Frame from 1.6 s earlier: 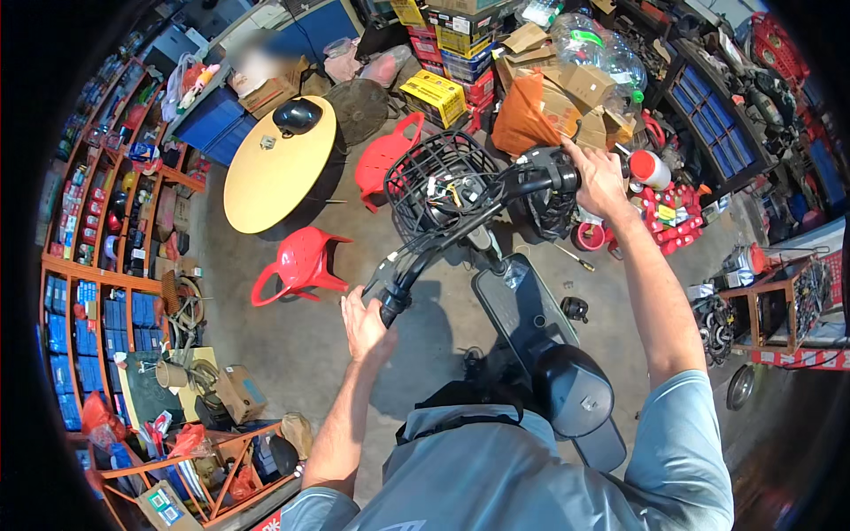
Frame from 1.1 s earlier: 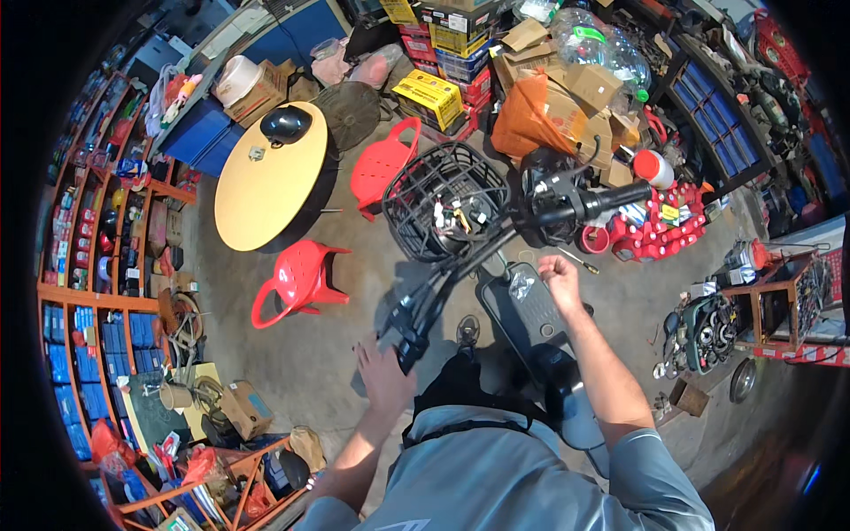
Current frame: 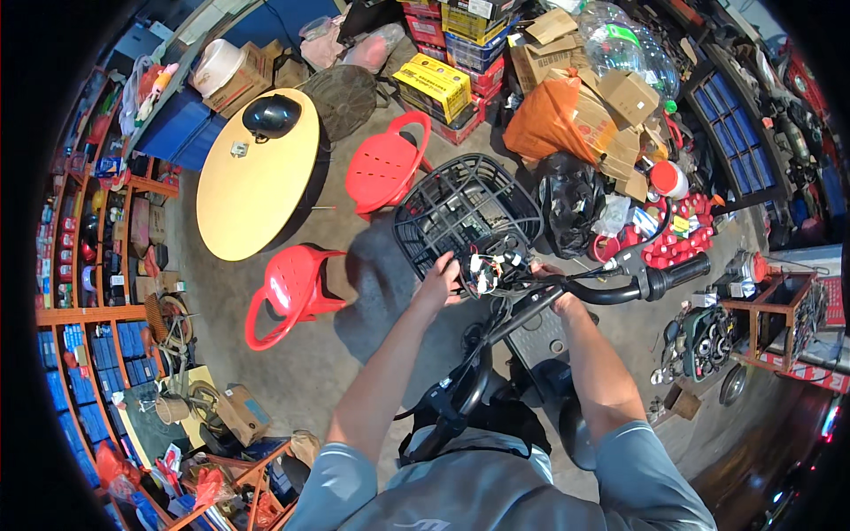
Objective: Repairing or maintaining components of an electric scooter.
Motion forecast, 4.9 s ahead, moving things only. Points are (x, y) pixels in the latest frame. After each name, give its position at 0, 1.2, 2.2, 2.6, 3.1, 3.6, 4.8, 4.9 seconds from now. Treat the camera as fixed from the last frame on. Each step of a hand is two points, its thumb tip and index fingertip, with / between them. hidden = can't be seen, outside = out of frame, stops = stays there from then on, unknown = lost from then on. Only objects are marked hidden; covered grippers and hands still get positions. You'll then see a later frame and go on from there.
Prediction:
electric scooter with wire basket: (534, 325) (571, 368) stops
left hand: (455, 263)/(450, 256) (490, 263)/(486, 242) (482, 268)/(483, 263) (478, 273)/(480, 264) (478, 281)/(476, 274) (480, 284)/(476, 278) (473, 286)/(477, 270) (451, 293)/(454, 269)
right hand: (531, 262)/(528, 273) (550, 317)/(545, 322) (488, 286)/(491, 285) (487, 285)/(492, 282) (490, 287)/(493, 283) (489, 290)/(493, 285) (496, 298)/(500, 286) (513, 310)/(515, 296)

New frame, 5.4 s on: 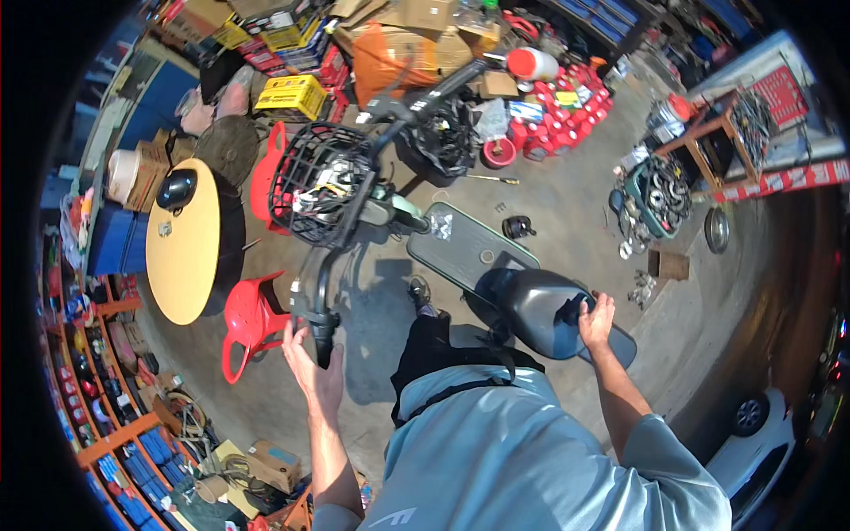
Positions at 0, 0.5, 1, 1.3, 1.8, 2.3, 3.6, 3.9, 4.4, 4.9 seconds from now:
electric scooter with wire basket: (458, 246) (570, 282) (599, 302) (602, 308) (599, 310) (580, 314) (559, 327) (558, 327) (547, 327) (540, 328)
left hand: (331, 348)/(304, 332) (313, 332)/(300, 320) (344, 316)/(333, 308) (361, 330)/(349, 315) (368, 323)/(357, 315) (347, 315)/(329, 303) (354, 303)/(332, 285) stops
right hand: (581, 303)/(592, 292) (561, 325)/(587, 322) (578, 311)/(601, 311) (591, 320)/(611, 317) (585, 315)/(604, 309) (589, 311)/(605, 307) (595, 303)/(609, 300) stops

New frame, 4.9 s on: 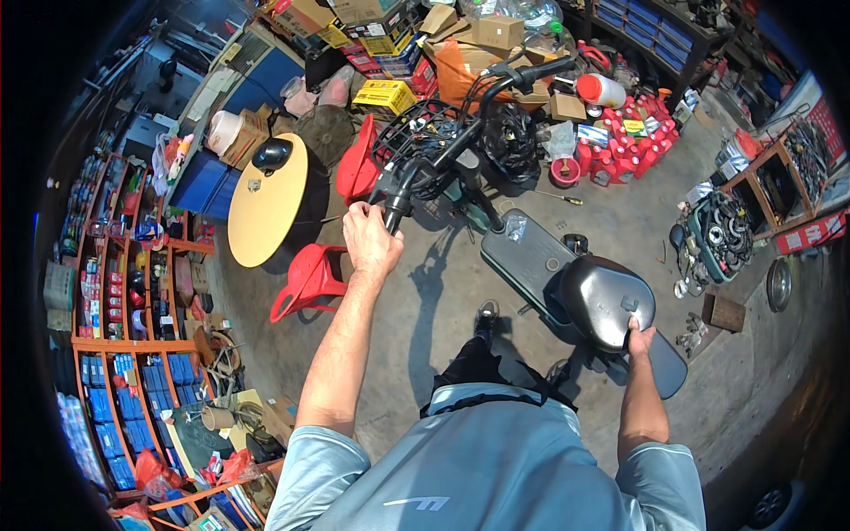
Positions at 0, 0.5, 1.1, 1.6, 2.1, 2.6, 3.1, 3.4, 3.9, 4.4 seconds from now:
electric scooter with wire basket: (522, 251) (523, 249) (522, 253) (526, 254) (530, 253) (534, 260) (544, 270) (541, 272) (539, 273) (552, 272)
left hand: (394, 234)/(380, 212) (392, 236)/(376, 214) (391, 233)/(375, 213) (393, 231)/(378, 210) (389, 227)/(375, 207) (392, 231)/(376, 208) (385, 215)/(380, 198) (382, 208)/(379, 191) (386, 204)/(379, 188) (398, 210)/(393, 193)
right hand: (632, 317)/(650, 321) (630, 318)/(647, 320) (630, 316)/(647, 321) (633, 318)/(650, 321) (629, 315)/(646, 320) (632, 327)/(641, 332) (578, 414)/(577, 418) (576, 414)/(571, 419) (569, 412)/(565, 415) (576, 405)/(571, 408)

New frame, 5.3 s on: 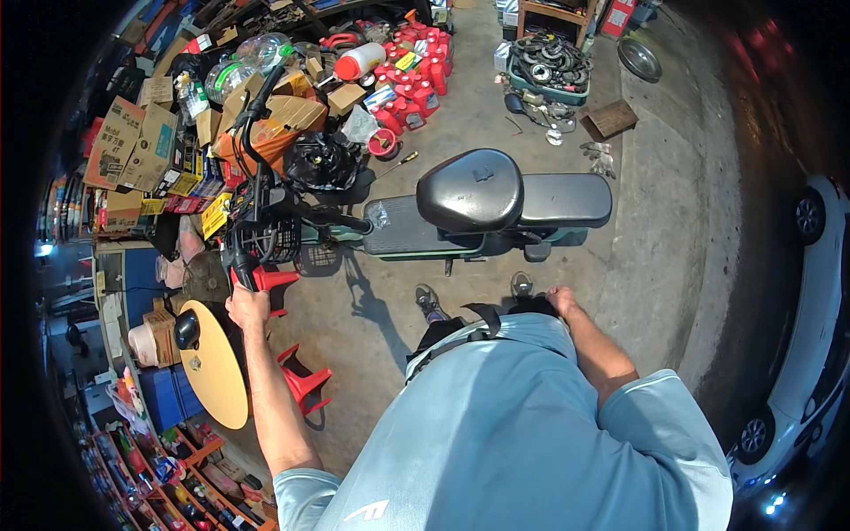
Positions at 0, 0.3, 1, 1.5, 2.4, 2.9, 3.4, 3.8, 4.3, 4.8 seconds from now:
electric scooter with wire basket: (400, 226) (404, 220) (395, 220) (389, 223) (370, 229) stops
left hand: (258, 294)/(245, 287) (257, 283)/(245, 276) (273, 318)/(259, 311) (290, 322)/(274, 318) (279, 318)/(264, 312) (278, 315)/(263, 310) (278, 319)/(263, 313) (278, 320)/(263, 316) (276, 319)/(261, 313) (268, 317)/(253, 311)
right hand: (544, 295)/(547, 298) (547, 300)/(550, 301) (511, 213)/(539, 207) (513, 208)/(536, 200) (519, 203)/(537, 200) (519, 202)/(538, 199) (519, 204)/(538, 200) (516, 205)/(534, 201) stops

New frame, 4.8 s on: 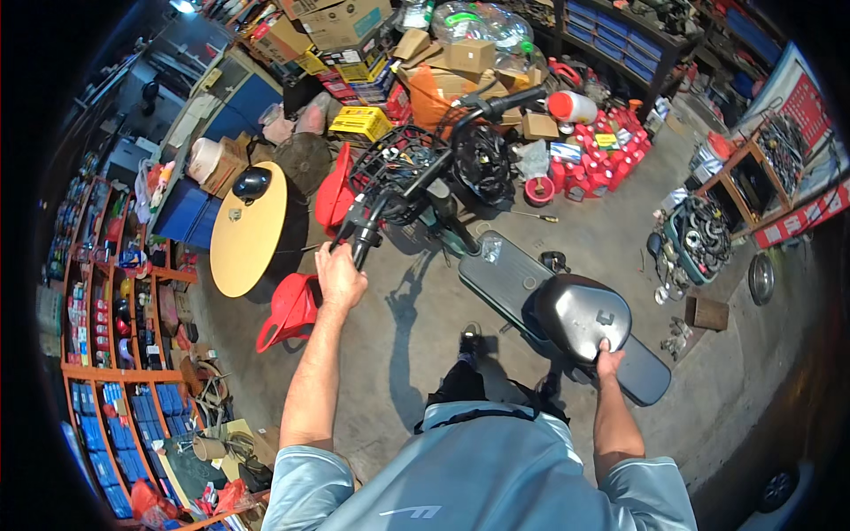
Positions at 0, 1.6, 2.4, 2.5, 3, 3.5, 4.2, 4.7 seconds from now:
left hand: (361, 273)/(351, 256) (359, 292)/(351, 276) (359, 272)/(349, 253) (359, 270)/(350, 251) (350, 273)/(343, 255) (362, 272)/(351, 251) (360, 285)/(351, 269) unknown

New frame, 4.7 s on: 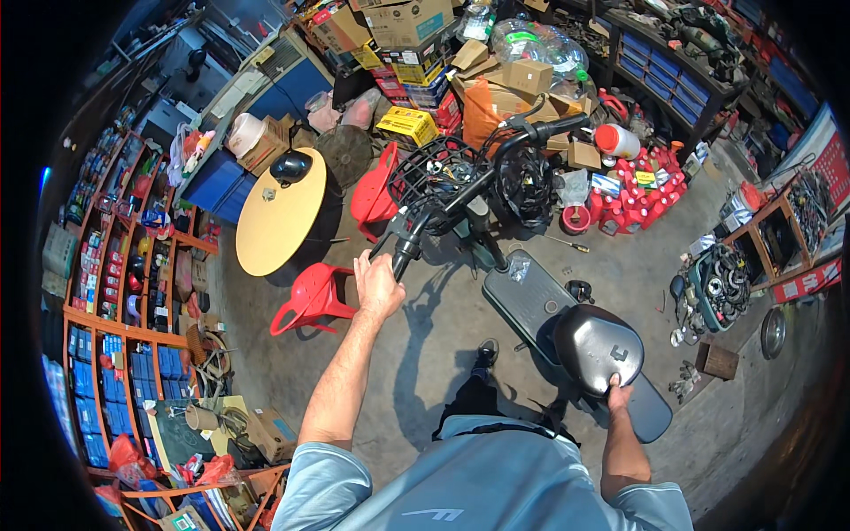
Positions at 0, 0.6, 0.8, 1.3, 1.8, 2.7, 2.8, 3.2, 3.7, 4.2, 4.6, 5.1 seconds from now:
electric scooter with wire basket: (522, 289) (519, 285) (479, 266) (454, 248) (480, 259) (516, 283) (516, 280) (513, 274) (507, 259) (498, 256) (502, 264) (499, 253)
right hand: (615, 373)/(626, 381) (622, 384)/(633, 383) (650, 397)/(663, 395) (620, 192)/(617, 163) (580, 146)/(570, 134) (602, 170)/(594, 157) (597, 168)/(588, 154) (596, 170)/(589, 155) (579, 157)/(571, 142) (572, 152)/(562, 138) (580, 150)/(572, 137) (579, 156)/(571, 142)

